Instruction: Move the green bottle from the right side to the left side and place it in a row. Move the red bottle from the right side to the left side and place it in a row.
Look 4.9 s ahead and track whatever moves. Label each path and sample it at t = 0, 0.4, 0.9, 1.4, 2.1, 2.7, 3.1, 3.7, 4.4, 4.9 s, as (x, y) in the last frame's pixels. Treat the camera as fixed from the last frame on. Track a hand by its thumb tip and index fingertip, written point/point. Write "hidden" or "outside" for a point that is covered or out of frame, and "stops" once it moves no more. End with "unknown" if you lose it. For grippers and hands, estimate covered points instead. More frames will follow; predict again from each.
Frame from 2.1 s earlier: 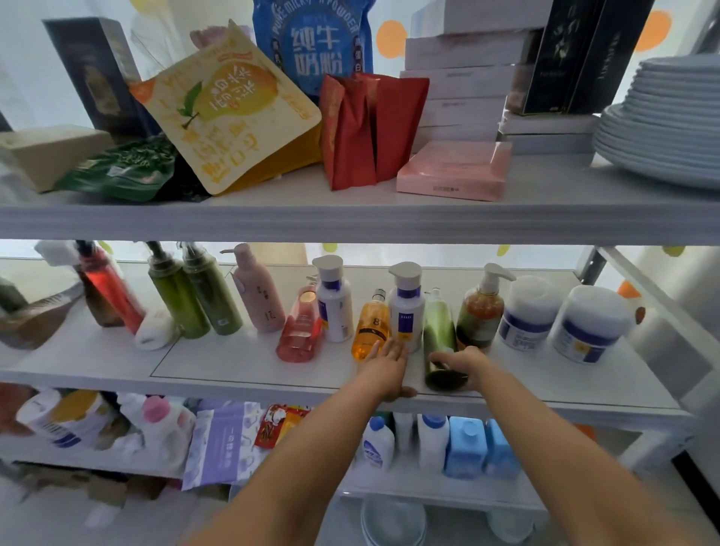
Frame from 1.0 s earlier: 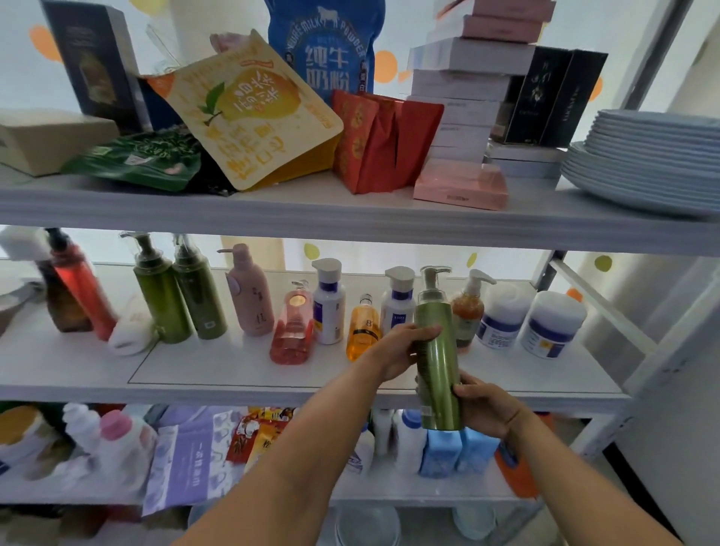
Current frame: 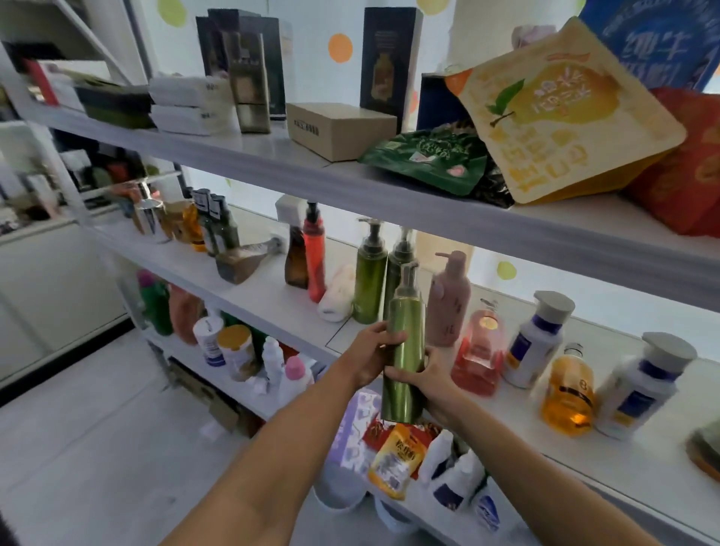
light green pump bottle: (404, 355) (400, 357) (408, 351) (414, 362) (422, 342) (423, 324) (422, 313) (417, 330) stops
pink pump bottle: (447, 302) (447, 302) (447, 302) (447, 302) (461, 306) stops
left hand: (410, 340)/(414, 329) (405, 343)/(410, 336) (405, 338)/(408, 340) (426, 335)/(408, 337) (431, 329)/(412, 326) (428, 342)/(404, 331) (430, 335)/(403, 309) (361, 327)/(355, 291) (491, 369)/(475, 361) (487, 384)/(475, 384)
right hand: (382, 375)/(408, 352) (378, 358)/(409, 352) (384, 347)/(416, 349) (440, 312)/(484, 309) (449, 304)/(481, 300) (448, 310)/(478, 302) (444, 322)/(485, 313) (400, 321)/(412, 322) (486, 371)/(496, 377) (482, 376)/(484, 376)

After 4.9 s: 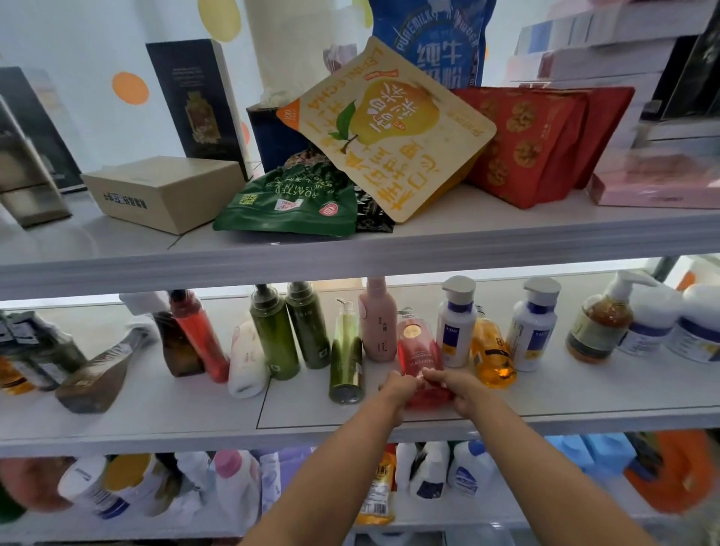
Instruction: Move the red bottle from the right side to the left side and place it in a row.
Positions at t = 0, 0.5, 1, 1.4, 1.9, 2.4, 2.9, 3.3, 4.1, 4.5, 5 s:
red pump bottle with pale gold seal: (420, 358) (424, 367) (415, 384) (304, 422) (100, 470) (134, 454) (173, 445) (187, 393) (197, 378) (200, 378) (207, 379)
brown spray bottle with white trigger: (175, 341) (175, 341) (175, 341) (175, 341) (175, 341) (175, 341) (175, 341) (175, 332) (164, 336) (137, 338) (126, 347)
left hand: (427, 380)/(415, 382) (432, 385)/(422, 384) (418, 405)/(411, 395) (312, 434)/(320, 428) (118, 481)/(143, 465) (140, 466)/(159, 455) (179, 386)/(171, 394) (182, 345)/(162, 332) (179, 345)/(157, 337) (156, 347)/(129, 334) (208, 359)/(197, 316)
right hand: (420, 376)/(422, 375) (429, 391)/(424, 389) (417, 365)/(417, 357) (311, 400)/(324, 396) (129, 448)/(141, 442) (155, 441)/(162, 440) (185, 432)/(198, 429) (199, 382)/(207, 382) (198, 364)/(219, 364) stops

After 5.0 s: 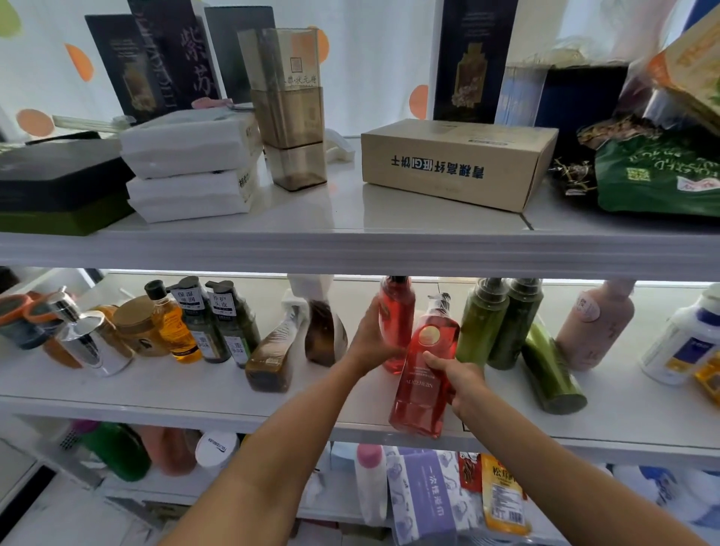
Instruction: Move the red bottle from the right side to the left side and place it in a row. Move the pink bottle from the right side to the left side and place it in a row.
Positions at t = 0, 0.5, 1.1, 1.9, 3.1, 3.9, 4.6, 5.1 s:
light green pump bottle: (550, 369) (550, 369) (550, 369) (550, 369) (559, 349) (582, 349) (585, 344) (585, 344)
red pump bottle with pale gold seal: (425, 373) (414, 370) (396, 365) stops
pink pump bottle: (595, 325) (595, 325) (595, 325) (595, 325) (606, 326) (648, 334) stops
bright red bottle with black pump: (395, 320) (364, 319) (353, 321) stops
olive green pump bottle: (481, 323) (481, 323) (481, 323) (481, 323) (481, 323) (481, 323) (486, 324) (514, 325)
dark green pump bottle: (515, 324) (515, 324) (515, 324) (515, 324) (515, 324) (515, 324) (515, 324) (542, 324)
left hand: (409, 349)/(387, 301) (390, 335)/(341, 313) (381, 333)/(323, 320) (399, 362)/(381, 351) (573, 369)/(524, 354) (601, 368)/(550, 358) (490, 342)/(454, 320) (503, 336)/(482, 322)
right hand: (417, 357)/(428, 358) (397, 358)/(410, 361) (383, 342)/(398, 358) (405, 356)/(412, 343) (584, 346)/(605, 319) (618, 352)/(631, 332) (522, 342)/(539, 300) (527, 324)/(543, 299)

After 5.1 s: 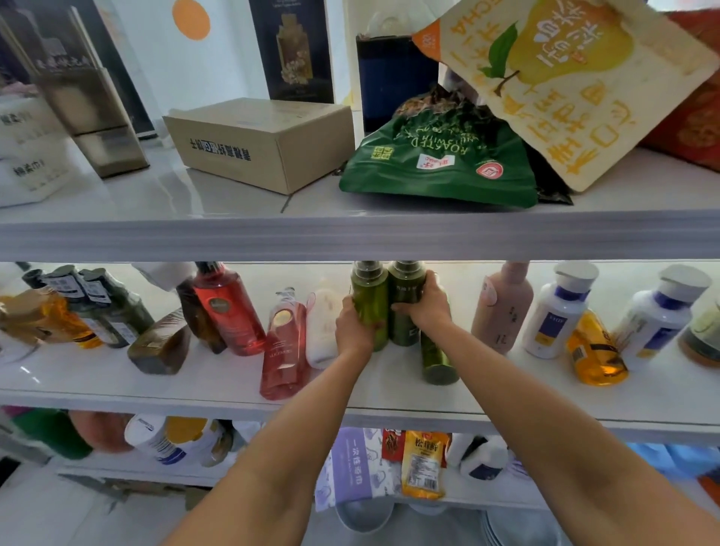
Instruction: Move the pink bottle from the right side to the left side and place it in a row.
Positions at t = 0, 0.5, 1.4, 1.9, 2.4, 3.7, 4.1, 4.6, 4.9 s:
pink pump bottle: (502, 308) (502, 308) (506, 329) (487, 335) (337, 320) (348, 302) (352, 308) (352, 310) (358, 307)
olive green pump bottle: (370, 305) (391, 301) stops
dark green pump bottle: (406, 303) (427, 297) stops
left hand: (375, 315)/(359, 302) (390, 326)/(361, 308) (515, 355)/(492, 317) (494, 369)/(476, 331) (355, 355)/(338, 313) (348, 316)/(335, 306) (354, 313)/(348, 299) (355, 318)/(346, 303) (352, 333)/(336, 310)
right hand: (394, 304)/(416, 278) (449, 320)/(457, 308) (498, 324)/(514, 311) (476, 325)/(492, 301) (325, 311)/(328, 289) (336, 284)/(348, 270) (338, 273)/(353, 261) (345, 281)/(365, 253) (377, 309)/(383, 274)

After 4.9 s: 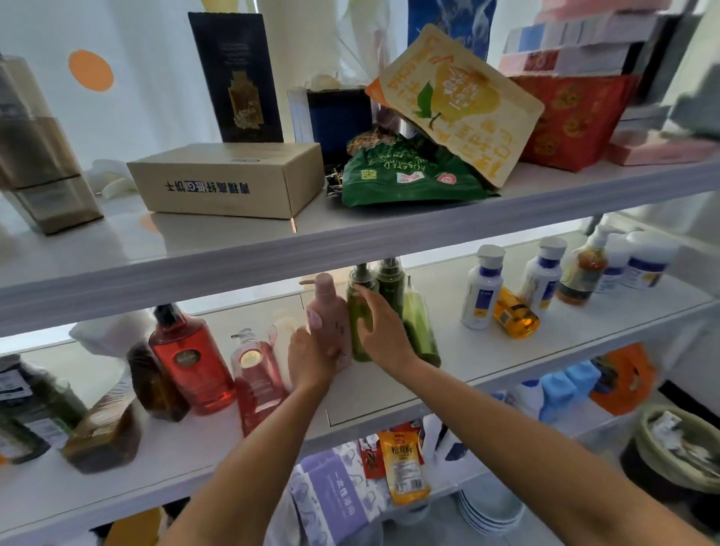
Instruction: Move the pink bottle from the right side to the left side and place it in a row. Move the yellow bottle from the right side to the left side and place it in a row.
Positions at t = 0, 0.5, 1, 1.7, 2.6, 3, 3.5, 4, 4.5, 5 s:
yellow bottle with black cap: (514, 313) (514, 313) (514, 305) (526, 306) (526, 306) (526, 306) (526, 306) (506, 303) (506, 316) (468, 363)
white pump bottle with blue label: (483, 288) (483, 288) (483, 288) (480, 286) (592, 279) (576, 283) (559, 277) (553, 274) stops
white pump bottle with blue label: (541, 277) (541, 277) (541, 277) (541, 277) (541, 277) (541, 277) (529, 278) stops
left hand: (331, 350)/(308, 333) (471, 328)/(464, 324) (519, 308)/(513, 317) (501, 296)/(472, 287) (617, 291)/(575, 276) (563, 275)/(531, 269) (538, 281)/(518, 265) (518, 309)/(473, 311) (520, 322)/(482, 330) (459, 353)/(453, 365)
right hand: (360, 315)/(356, 284) (520, 316)/(532, 307) (529, 303)/(537, 311) (546, 303)/(556, 292) (594, 310)/(585, 288) (578, 308)/(573, 291) (556, 299)/(562, 288) (552, 302)/(556, 305) (494, 297)/(488, 312) (434, 340)/(440, 340)

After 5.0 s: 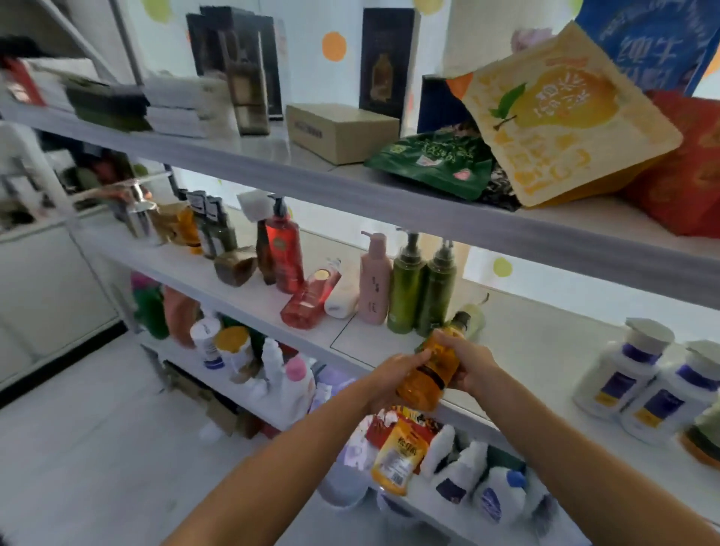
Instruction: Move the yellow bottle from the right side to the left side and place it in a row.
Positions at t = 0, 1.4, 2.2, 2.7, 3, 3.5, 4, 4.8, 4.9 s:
yellow bottle with black cap: (433, 366) (134, 250) (142, 253) (145, 253) (148, 253) (153, 255) (160, 253) (165, 243) (170, 246)
tan jar with gold lid: (170, 222) (170, 222) (173, 214) (163, 208) stops
yellow bottle with black cap: (189, 225) (189, 225) (189, 225) (189, 225) (187, 220) (157, 203) stops
left hand: (433, 353)/(431, 366) (144, 232)/(142, 245) (181, 224)/(189, 202) (179, 227)/(186, 197) (191, 214)/(199, 209) (179, 197)/(175, 175) (203, 212)/(216, 197) (153, 253)/(174, 237) (160, 264)/(177, 237)
right hand: (426, 334)/(447, 347) (136, 236)/(161, 245) (149, 241)/(171, 255) (154, 243)/(173, 256) (156, 243)/(175, 256) (157, 242)/(181, 258) (165, 241)/(189, 254) (179, 232)/(204, 251) (183, 232)/(211, 251)

